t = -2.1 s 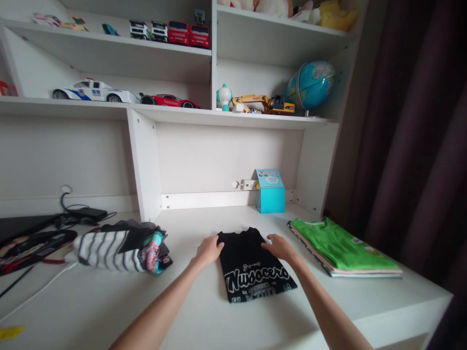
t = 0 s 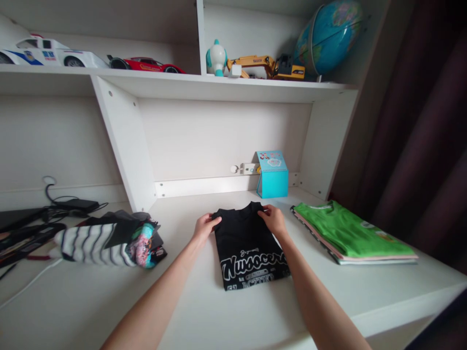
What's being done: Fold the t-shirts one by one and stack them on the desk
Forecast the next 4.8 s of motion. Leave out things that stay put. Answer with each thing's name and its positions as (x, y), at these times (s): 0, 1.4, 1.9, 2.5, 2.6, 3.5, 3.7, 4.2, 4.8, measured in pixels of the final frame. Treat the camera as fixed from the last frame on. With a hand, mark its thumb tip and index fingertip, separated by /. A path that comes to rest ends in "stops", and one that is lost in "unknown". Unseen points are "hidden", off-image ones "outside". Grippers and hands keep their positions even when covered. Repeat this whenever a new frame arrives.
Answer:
black t-shirt with white lettering: (249, 247) (313, 280) (386, 207) (367, 222) (354, 234) stops
dark gray t-shirt with CHINA print: (124, 217) (124, 217) (124, 217) (124, 217) (124, 217) (130, 220) (131, 215) (239, 251) (249, 235)
left hand: (222, 218)/(220, 218) (254, 265)/(256, 243) (327, 210)/(321, 193) (270, 246)/(272, 239) (251, 252)/(256, 246) (141, 236)/(147, 230) (139, 236)/(145, 232) (200, 232)/(201, 213) (212, 222)/(201, 236)
right hand: (259, 212)/(259, 210) (308, 254)/(292, 241) (382, 204)/(368, 195) (331, 238)/(327, 222) (332, 238)/(327, 225) (145, 232)/(150, 231) (152, 208)/(149, 210) (217, 185)/(211, 184) (271, 171)/(266, 169)

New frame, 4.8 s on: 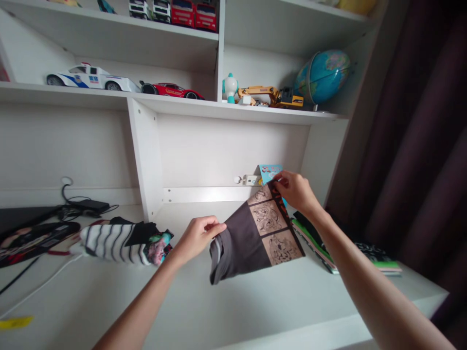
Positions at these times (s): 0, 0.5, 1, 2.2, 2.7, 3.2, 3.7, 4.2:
dark gray t-shirt with CHINA print: (255, 238) (240, 250) (282, 260) (255, 282) (269, 286) (261, 267) (246, 210) (246, 259)
left hand: (227, 225)/(216, 237) (244, 223)/(247, 232) (220, 226)/(218, 230) (229, 272)/(228, 277) (205, 265)/(193, 282) (186, 190)/(194, 183) (189, 221)/(201, 219) (231, 237)/(233, 227)
right hand: (276, 185)/(271, 184) (246, 262)/(244, 257) (308, 226)/(302, 223) (301, 328)/(295, 309) (328, 278)/(316, 274) (329, 179)/(323, 178) (321, 210)/(316, 210) (279, 245)/(274, 241)

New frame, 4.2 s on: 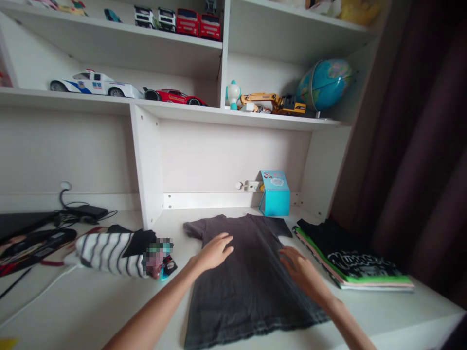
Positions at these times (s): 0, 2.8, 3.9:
left hand: (234, 249)/(235, 238) (178, 234)/(175, 229) (183, 240)/(186, 222)
right hand: (284, 258)/(279, 253) (194, 284)/(186, 289) unknown

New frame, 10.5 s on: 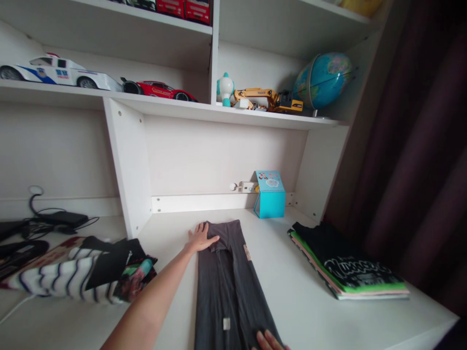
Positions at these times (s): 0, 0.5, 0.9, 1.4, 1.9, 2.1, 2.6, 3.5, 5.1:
dark gray t-shirt with CHINA print: (230, 287) (233, 313) (233, 302) (232, 291) (232, 288) (232, 285) (238, 270) (254, 282) (369, 248)
left hand: (218, 236)/(208, 224) outside/(238, 344) unknown

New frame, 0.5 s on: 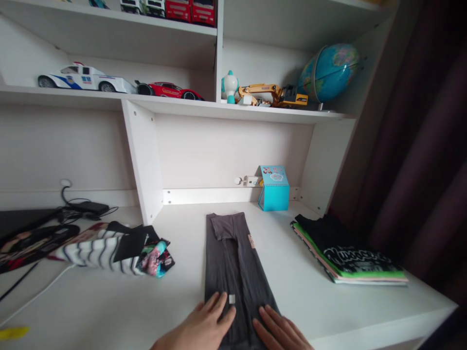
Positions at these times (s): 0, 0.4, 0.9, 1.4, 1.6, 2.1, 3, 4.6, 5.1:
dark gray t-shirt with CHINA print: (233, 277) (234, 270) (234, 263) (234, 261) (234, 258) (239, 246) (251, 253) (378, 224) (356, 229)

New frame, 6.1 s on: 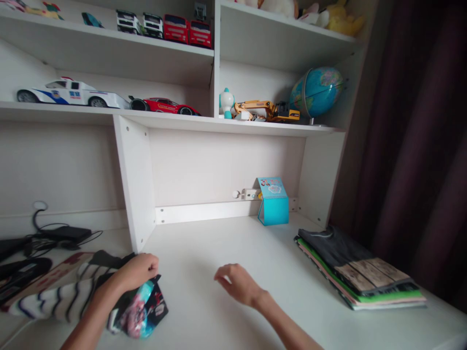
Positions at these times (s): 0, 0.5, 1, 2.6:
black t-shirt with colorful print: (142, 303) (143, 292) (200, 295) (267, 300)
left hand: (157, 271)/(150, 278) (159, 224)/(162, 225) (204, 221)/(205, 230) (189, 266)/(186, 267)
right hand: (221, 279)/(213, 284) (161, 277)/(155, 256) (217, 248)/(221, 248) (345, 244)/(332, 238)

